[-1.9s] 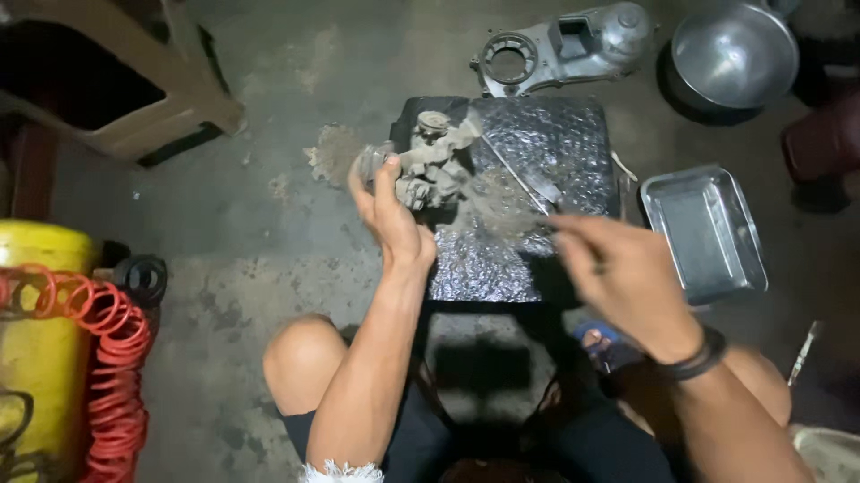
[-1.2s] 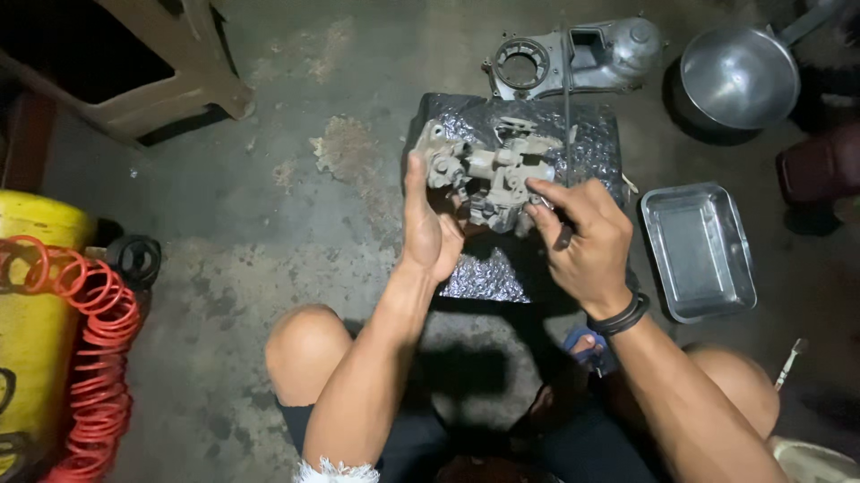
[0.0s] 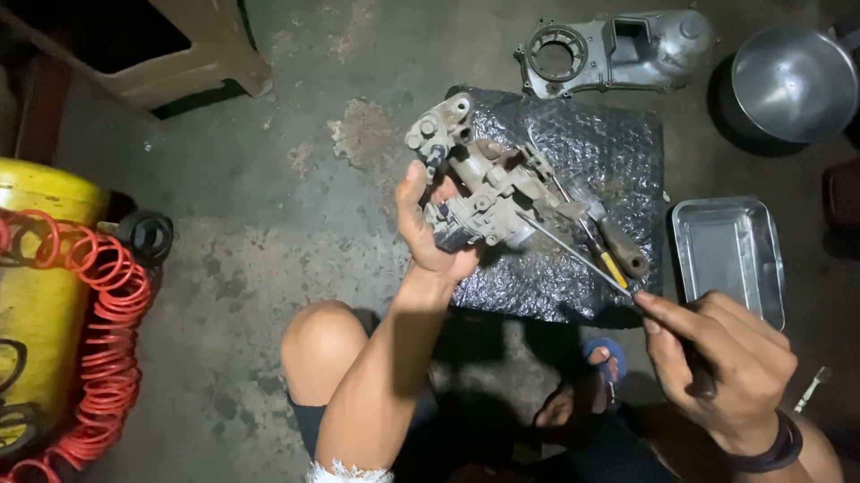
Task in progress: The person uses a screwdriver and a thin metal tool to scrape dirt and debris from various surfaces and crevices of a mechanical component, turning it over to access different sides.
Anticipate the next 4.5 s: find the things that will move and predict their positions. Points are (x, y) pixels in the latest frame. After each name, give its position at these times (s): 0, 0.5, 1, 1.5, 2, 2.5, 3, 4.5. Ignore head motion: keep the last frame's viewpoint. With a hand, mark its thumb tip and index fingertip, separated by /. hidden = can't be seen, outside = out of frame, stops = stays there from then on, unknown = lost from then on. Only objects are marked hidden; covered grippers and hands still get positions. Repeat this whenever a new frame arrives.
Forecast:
dirty metal throttle body: (477, 181) (459, 174) (453, 171) (452, 170) (446, 166) (441, 159) (453, 150) (435, 157)
black-handled screwdriver: (611, 280) (600, 270) (590, 278) (568, 270) (564, 269) (540, 261) (540, 251) (565, 264)
left hand: (414, 167)/(468, 131) (402, 169)/(441, 128) (390, 166)/(437, 135) (389, 175)/(434, 143) (385, 174)/(405, 153) (382, 171)/(412, 153) (414, 174)/(433, 153) (377, 174)/(404, 145)
right hand: (657, 314)/(643, 297) (635, 299)/(626, 286) (625, 303)/(610, 289) (591, 301)/(581, 280) (592, 302)/(582, 282) (563, 301)/(555, 274) (563, 293)/(552, 259) (603, 307)/(582, 275)

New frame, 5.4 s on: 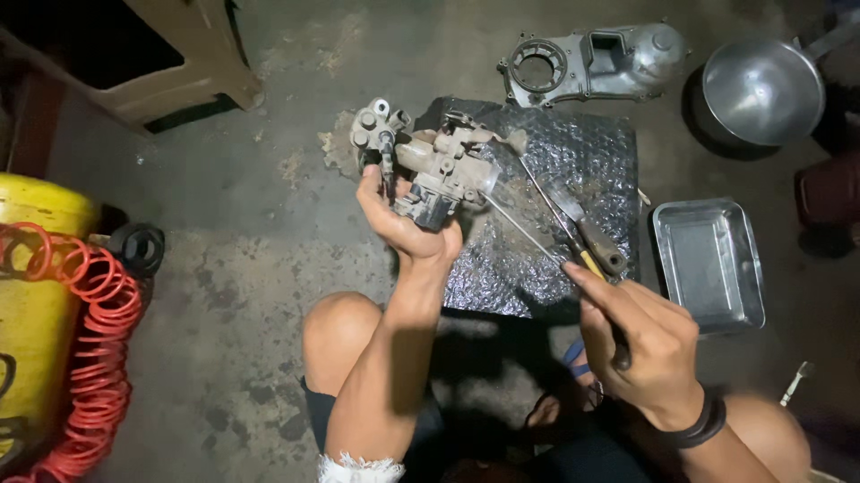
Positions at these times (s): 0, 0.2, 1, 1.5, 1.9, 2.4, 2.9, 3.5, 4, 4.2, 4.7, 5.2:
black-handled screwdriver: (555, 260) (549, 260) (558, 260) (557, 265) (555, 264) (551, 272) (526, 265) (514, 239) (524, 263) (523, 255) (516, 259) (534, 274)
left hand: (369, 169)/(388, 141) (373, 166)/(394, 139) (380, 164)/(415, 130) (377, 165)/(407, 130) (381, 165)/(420, 134) (373, 167)/(403, 153) (369, 194)/(393, 155) (376, 196)/(391, 171) (367, 198)/(393, 160) (368, 193)/(384, 169) (363, 204)/(378, 175) (350, 185)/(384, 142)
right hand: (588, 305)/(572, 270) (587, 305)/(566, 271) (594, 301)/(578, 270) (591, 306)/(580, 278) (595, 306)/(576, 273) (591, 315)/(570, 285) (554, 317)/(540, 277) (544, 286)/(529, 247) (556, 306)/(541, 273) (557, 303)/(540, 267) (549, 308)/(533, 268) (576, 318)/(555, 283)

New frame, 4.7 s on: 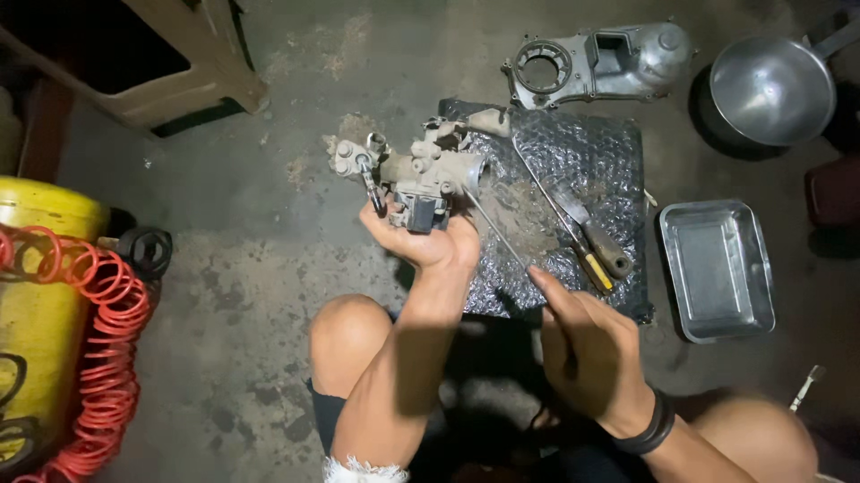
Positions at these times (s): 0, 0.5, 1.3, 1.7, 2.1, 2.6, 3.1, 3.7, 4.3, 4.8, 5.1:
dirty metal throttle body: (419, 170) (424, 177) (421, 176) (429, 175) (427, 179) (443, 180) (431, 179) (432, 179) (423, 180) stops
black-handled screwdriver: (521, 263) (540, 279) (556, 290) (572, 283) (565, 297) (577, 288) (573, 295) (566, 292) (552, 298) (558, 291) (563, 282)
left hand: (368, 207)/(383, 178) (356, 189)/(390, 147) (364, 185)/(410, 145) (369, 183)/(410, 136) (368, 182)/(418, 147) (389, 182)/(434, 137) (373, 184)/(426, 149) (380, 185)/(423, 140) (363, 191)/(407, 147) (363, 186)/(404, 147) (367, 182)/(416, 140)
right hand: (556, 313)/(539, 272) (583, 324)/(561, 288) (606, 328)/(577, 296) (607, 320)/(584, 286) (610, 334)/(583, 302) (609, 312)/(582, 288) (612, 327)/(592, 300) (602, 323)/(580, 296) (596, 334)/(569, 304) (595, 322)/(574, 292) (600, 316)/(582, 291)

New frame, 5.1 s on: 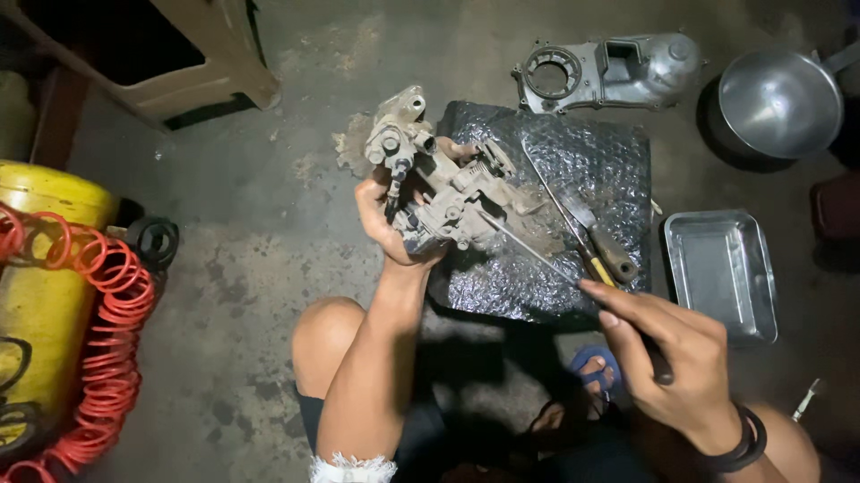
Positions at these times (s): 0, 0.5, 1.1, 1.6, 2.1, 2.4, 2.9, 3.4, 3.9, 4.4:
dirty metal throttle body: (435, 177) (450, 179) (445, 177) (436, 181) (436, 179) (422, 180) (421, 168) (430, 161) (444, 159) (463, 164)
black-handled screwdriver: (570, 280) (582, 280) (580, 282) (572, 289) (570, 293) (578, 285) (562, 279) (557, 258) (572, 250) (578, 249)
left hand: (380, 176)/(430, 137) (398, 177)/(441, 141) (391, 170)/(432, 141) (387, 175)/(433, 137) (378, 186)/(400, 132) (368, 182)/(399, 129) (364, 177)/(411, 140) (382, 166)/(411, 145) (422, 177)/(426, 173) (449, 158)/(454, 167)
right hand: (606, 315)/(589, 289) (621, 314)/(603, 286) (619, 314)/(597, 287) (619, 317)/(583, 294) (609, 325)/(586, 298) (616, 315)/(592, 290) (608, 315)/(583, 290) (585, 298)/(573, 269) (599, 284)/(584, 258) (609, 280)/(590, 258)

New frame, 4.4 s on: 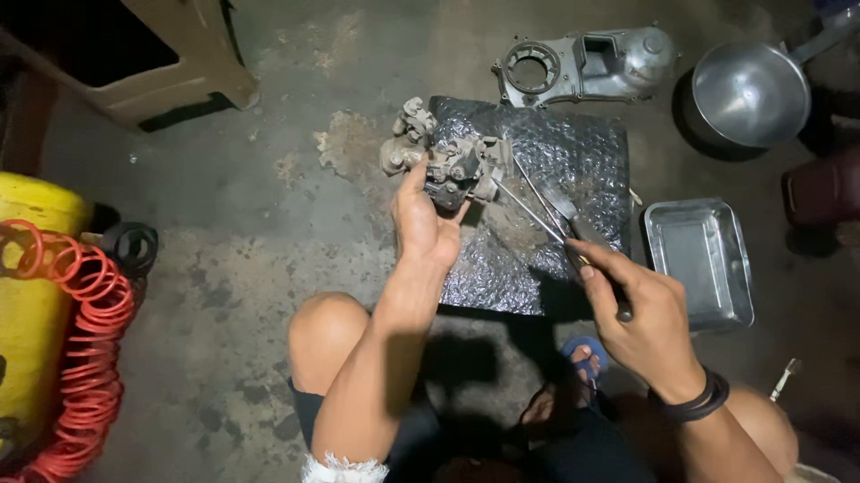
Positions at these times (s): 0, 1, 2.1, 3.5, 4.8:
dirty metal throttle body: (443, 158) (462, 178) (469, 184) (483, 185) (484, 180)
black-handled screwdriver: (559, 239) (573, 192) (541, 177) stops
yellow-handled screwdriver: (551, 215) (551, 215) (580, 241) hidden (552, 348)
left hand: (430, 152)/(435, 162) (461, 174)/(444, 192) (467, 237)/(450, 170) (477, 214)/(462, 199) (478, 208)/(464, 190)
right hand: (589, 269)/(570, 247) (554, 238)/(573, 216) (592, 261)/(590, 243) (569, 198)/(565, 153) (514, 226)/(503, 198)

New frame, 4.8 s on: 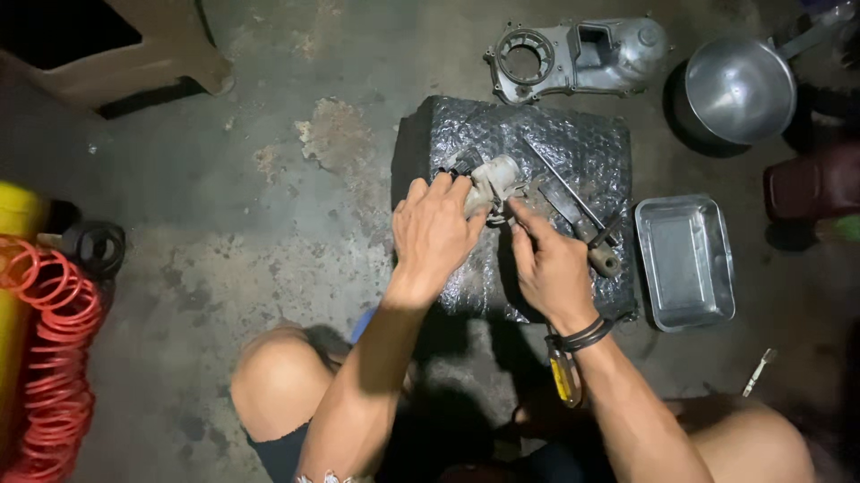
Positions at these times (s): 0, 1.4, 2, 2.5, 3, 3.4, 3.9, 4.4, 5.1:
yellow-handled screwdriver: (563, 365) (565, 363) (565, 363) (558, 354) (564, 351) (578, 349) (578, 346) (522, 207) (514, 195)
right hand: (520, 235)/(509, 206) (511, 222)/(500, 195) (515, 228)/(501, 196) (508, 214)/(495, 184) (504, 205)/(490, 177) (510, 213)/(495, 190) (522, 205)/(512, 172) (524, 220)/(520, 201) (521, 211)/(513, 195)

